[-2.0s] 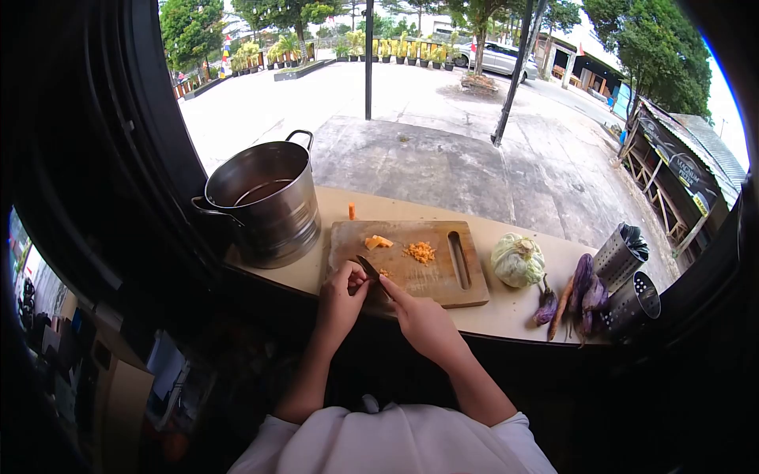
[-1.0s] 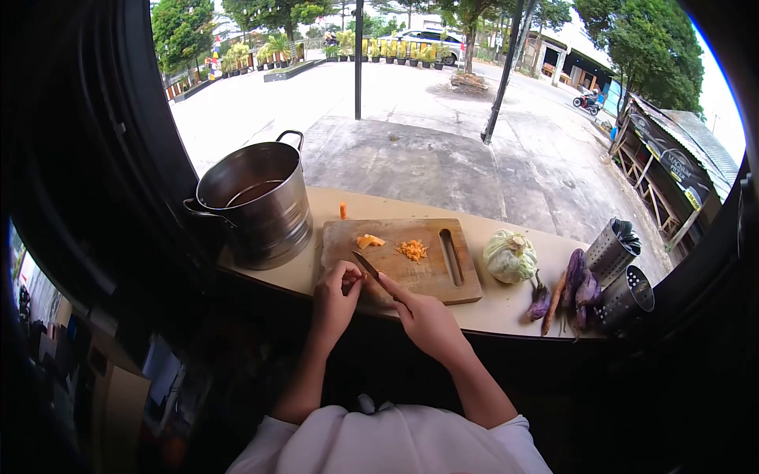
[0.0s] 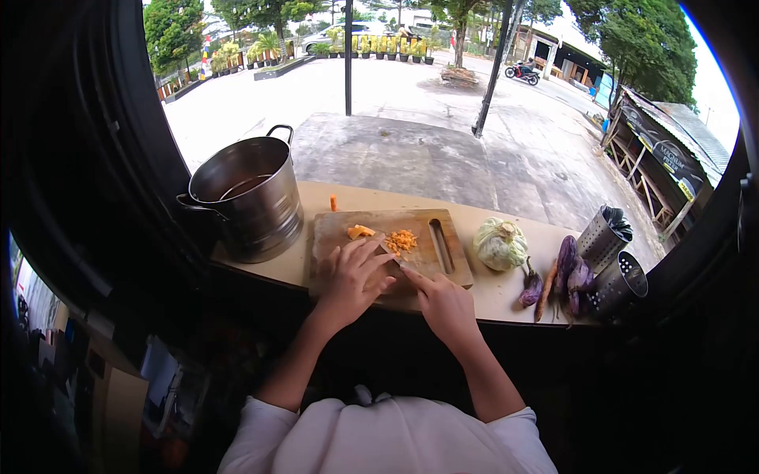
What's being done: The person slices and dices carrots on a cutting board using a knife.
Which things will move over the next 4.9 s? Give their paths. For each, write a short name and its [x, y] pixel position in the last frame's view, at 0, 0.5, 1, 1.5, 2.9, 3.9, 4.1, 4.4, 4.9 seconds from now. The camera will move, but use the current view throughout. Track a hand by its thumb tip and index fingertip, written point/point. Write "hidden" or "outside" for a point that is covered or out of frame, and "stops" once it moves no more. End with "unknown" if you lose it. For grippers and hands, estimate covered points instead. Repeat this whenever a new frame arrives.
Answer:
kitchen knife with dark handle: [403, 269] [425, 279] [458, 284] [473, 258] [371, 277] [373, 284] [374, 284] [369, 284] [362, 272]
carrot piece: [359, 232] [359, 232] [358, 231] [356, 230] [349, 260] stops
left hand: [391, 281]/[390, 257] [410, 289]/[411, 256] [387, 262]/[395, 236] [358, 236]/[359, 225] [344, 275]/[347, 266] stops
right hand: [420, 292]/[404, 268] [438, 303]/[422, 282] [466, 311]/[464, 281] [473, 282]/[476, 262] [390, 308]/[378, 277] [392, 319]/[380, 286] [393, 320]/[382, 285] [385, 318]/[377, 283] [379, 303]/[368, 271]

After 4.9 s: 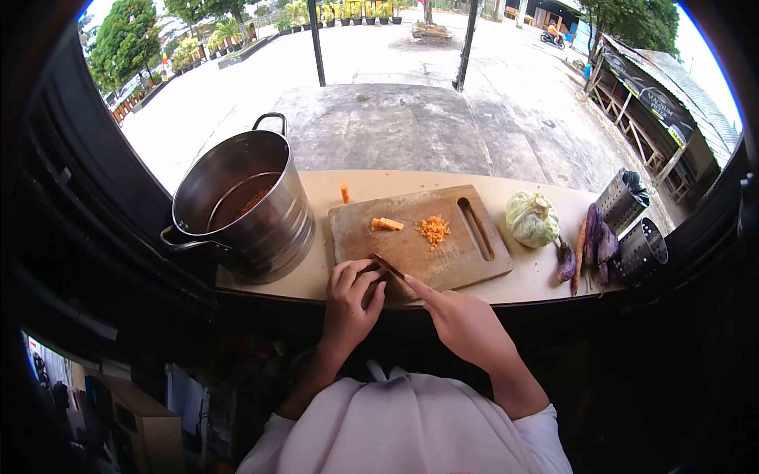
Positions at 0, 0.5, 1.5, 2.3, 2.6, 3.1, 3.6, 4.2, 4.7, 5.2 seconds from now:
kitchen knife with dark handle: [403, 278] [427, 294] [403, 281] [472, 297] [475, 303] [466, 305] [459, 304] [458, 299] [425, 287] [429, 279]
carrot piece: [378, 263] [384, 264] [376, 264] [385, 265] [387, 263] [390, 263] stops
left hand: [381, 286]/[380, 273] [380, 285]/[380, 271] [380, 285]/[376, 270] [381, 270]/[385, 258] [384, 266]/[379, 260] [385, 263]/[377, 260] [393, 267]/[386, 260] stops
right hand: [429, 310]/[411, 276] [449, 328]/[433, 291] [430, 316]/[411, 281] [483, 329]/[483, 292] [487, 335]/[486, 300] [480, 332]/[475, 297] [473, 334]/[468, 297] [470, 326]/[465, 289] [446, 321]/[431, 287] [446, 312]/[434, 277]

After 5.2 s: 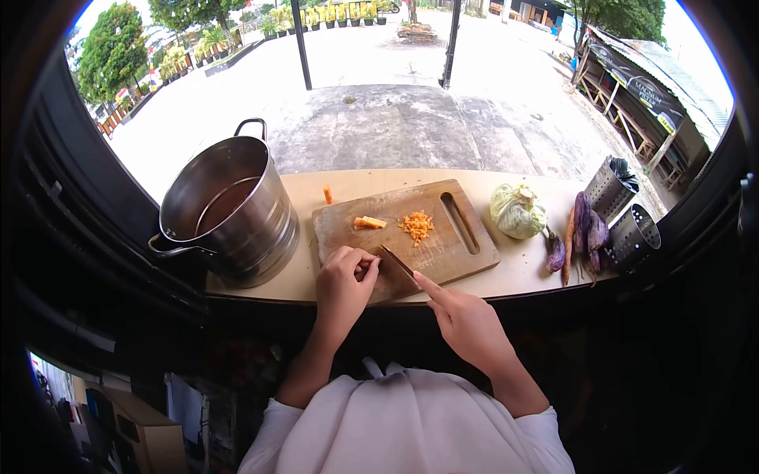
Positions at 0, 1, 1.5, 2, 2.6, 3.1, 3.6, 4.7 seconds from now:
kitchen knife with dark handle: [413, 275] [408, 277] [400, 288] [406, 287] [407, 280] [399, 287] [401, 287] [393, 281]
right hand: [432, 307]/[417, 272] [428, 311]/[414, 276] [425, 320]/[405, 287] [429, 319]/[412, 286] [429, 313]/[413, 279] [425, 320]/[405, 286] [426, 320]/[408, 286] [418, 315]/[402, 279]

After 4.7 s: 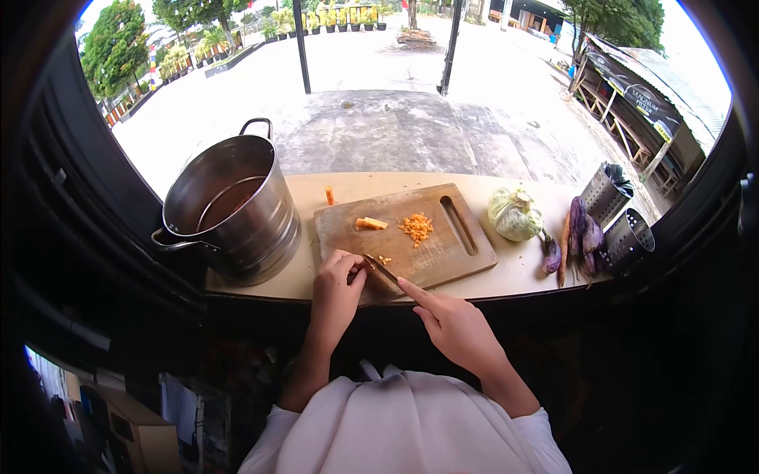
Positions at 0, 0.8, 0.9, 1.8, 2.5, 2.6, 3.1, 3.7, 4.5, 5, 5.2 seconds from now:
kitchen knife with dark handle: [395, 280] [413, 282] [416, 282] [405, 301] [446, 254] [443, 253] [450, 259] [470, 263] [496, 244] stops
carrot piece: [374, 262] [379, 261] [379, 261] [379, 261] [412, 235] [414, 236] [414, 235] [414, 235] [414, 235] hidden hidden
carrot piece: [372, 223] [372, 223] [372, 223] [372, 223] [372, 223] [372, 223] [372, 223] [372, 223] [375, 223] [368, 234] [384, 261]
left hand: [363, 269]/[363, 264] [362, 267]/[362, 259] [371, 269]/[375, 253] [391, 292]/[369, 233] [396, 267]/[394, 227] [409, 267]/[413, 230] [415, 266]/[421, 226] [399, 240]/[398, 209] [371, 229]/[370, 225] [366, 229]/[362, 228] [376, 258]/[366, 257]
right hand: [419, 313]/[403, 278] [436, 311]/[416, 281] [440, 311]/[420, 284] [429, 324]/[410, 302] [457, 277]/[447, 248] [459, 278]/[445, 253] [468, 284]/[453, 264] [480, 284]/[475, 255] [499, 265]/[499, 244] stops

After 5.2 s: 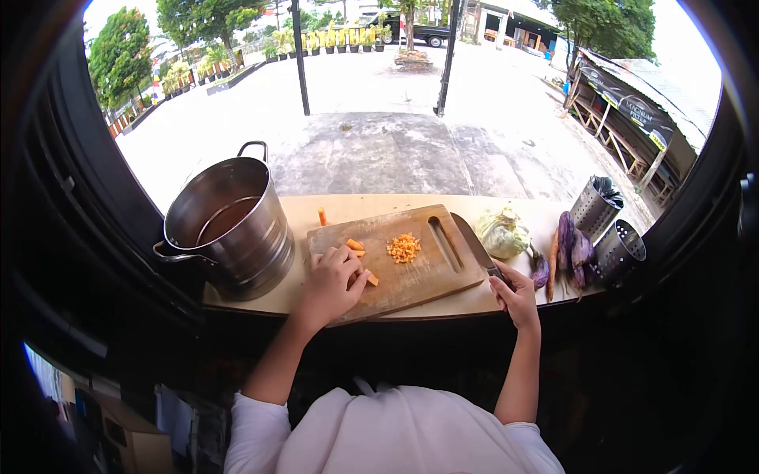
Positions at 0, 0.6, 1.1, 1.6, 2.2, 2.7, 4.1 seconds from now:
kitchen knife with dark handle: [486, 261] [422, 290] [404, 293] stops
left hand: [364, 275]/[355, 275] [379, 309]/[368, 283] [382, 306]/[369, 284] [378, 303]/[370, 284] stops
right hand: [489, 279]/[488, 259] [443, 310]/[429, 280] [433, 317]/[411, 291] [446, 314]/[420, 289] [439, 314]/[416, 288] stops

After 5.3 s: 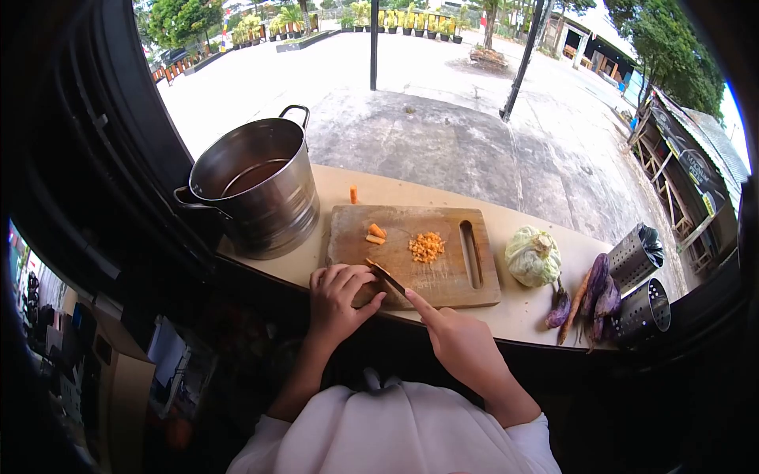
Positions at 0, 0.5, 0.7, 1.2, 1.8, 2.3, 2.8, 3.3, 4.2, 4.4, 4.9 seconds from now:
kitchen knife with dark handle: [403, 292] [425, 306] [423, 304] [430, 307] [494, 292] [496, 292] [497, 291] [495, 290] [446, 304] stops
carrot piece: [371, 265] [380, 271] [382, 272] [382, 274] [384, 274] [385, 270] [385, 271] [406, 284] stops
left hand: [381, 294]/[370, 281] [376, 291]/[370, 280] [372, 282]/[375, 270] [376, 273]/[377, 268] [377, 276]/[383, 268] [381, 274]/[381, 265] [379, 273]/[372, 267] [402, 290]/[396, 285] stops
right hand: [433, 328]/[413, 289] [449, 337]/[433, 301] [448, 336]/[432, 301] [454, 335]/[438, 302] [501, 316]/[500, 284] [503, 315]/[502, 282] [505, 314]/[503, 282] [502, 313]/[500, 281] [465, 337]/[452, 303] stops

